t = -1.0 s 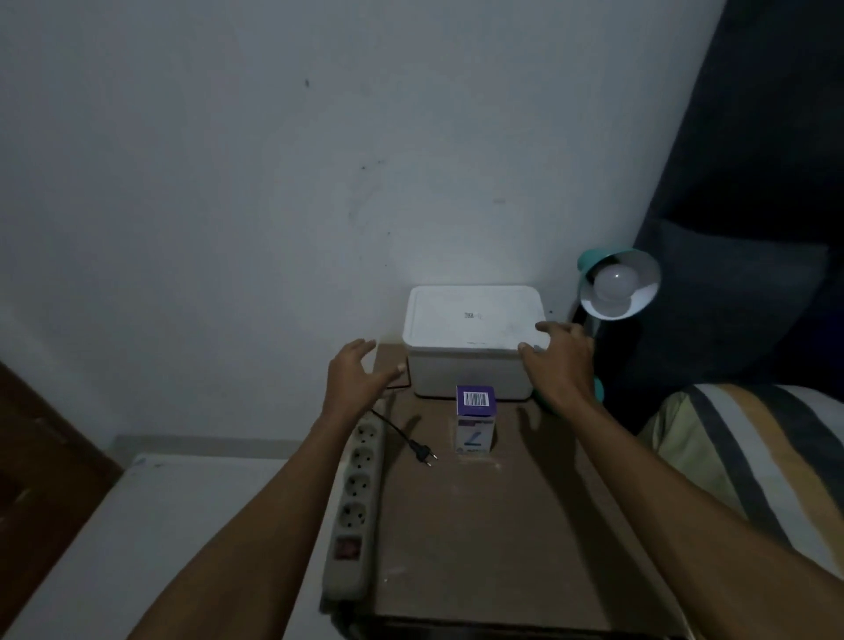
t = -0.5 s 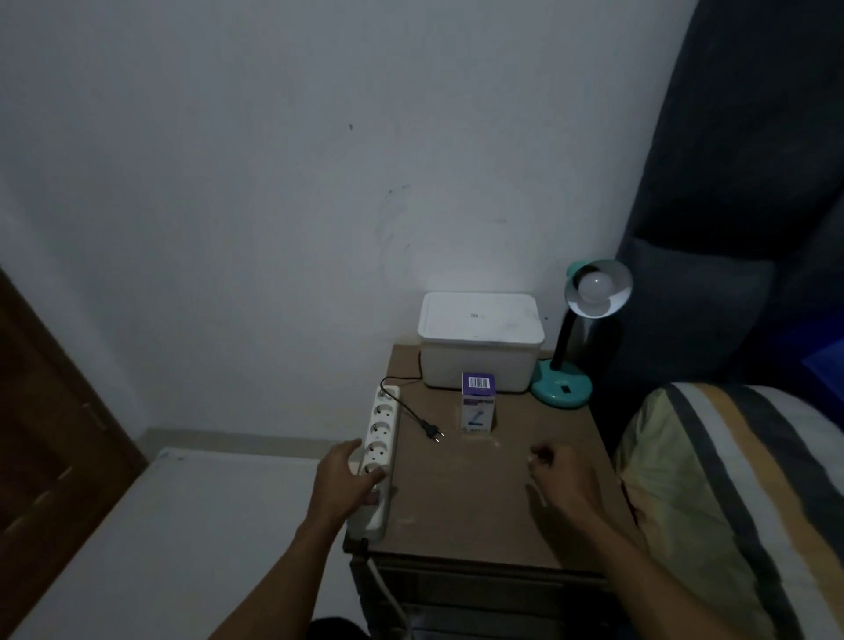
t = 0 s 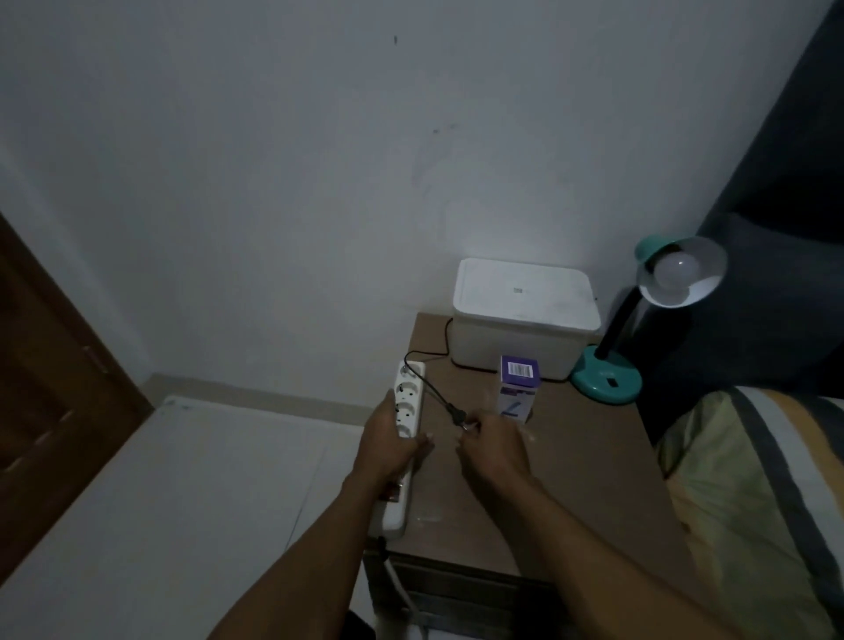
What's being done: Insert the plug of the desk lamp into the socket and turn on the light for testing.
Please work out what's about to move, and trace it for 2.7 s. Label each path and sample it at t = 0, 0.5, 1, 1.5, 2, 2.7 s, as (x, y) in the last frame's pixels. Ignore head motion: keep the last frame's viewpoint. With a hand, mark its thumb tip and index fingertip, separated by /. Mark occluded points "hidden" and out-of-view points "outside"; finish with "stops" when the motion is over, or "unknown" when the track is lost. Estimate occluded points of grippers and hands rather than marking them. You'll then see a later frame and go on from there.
black lamp plug with cord: (459, 417) (436, 399) (413, 380) (408, 387) stops
left hand: (434, 442)/(404, 402) (428, 422)/(403, 388) (437, 447)/(394, 382) (430, 447)/(392, 384) (428, 447)/(397, 384) (540, 491)/(526, 473)
right hand: (465, 435)/(459, 424) (452, 409)/(450, 407) (412, 382)/(409, 377) (405, 390)/(408, 386) (408, 386)/(409, 383) (579, 481)/(579, 466)

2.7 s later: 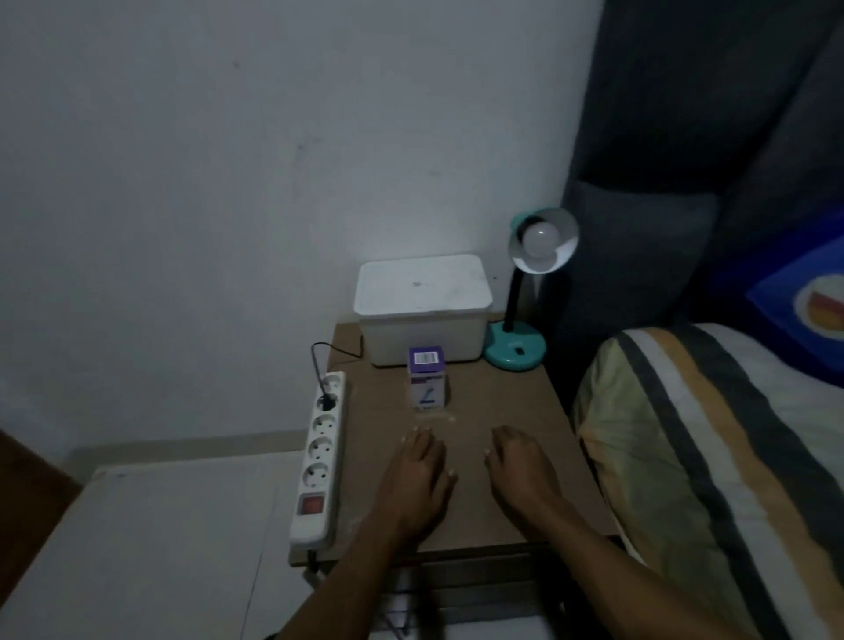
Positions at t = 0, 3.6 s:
left hand: (455, 466)/(445, 453) (514, 392)/(499, 357)
right hand: (490, 448)/(492, 434) (522, 370)/(522, 342)

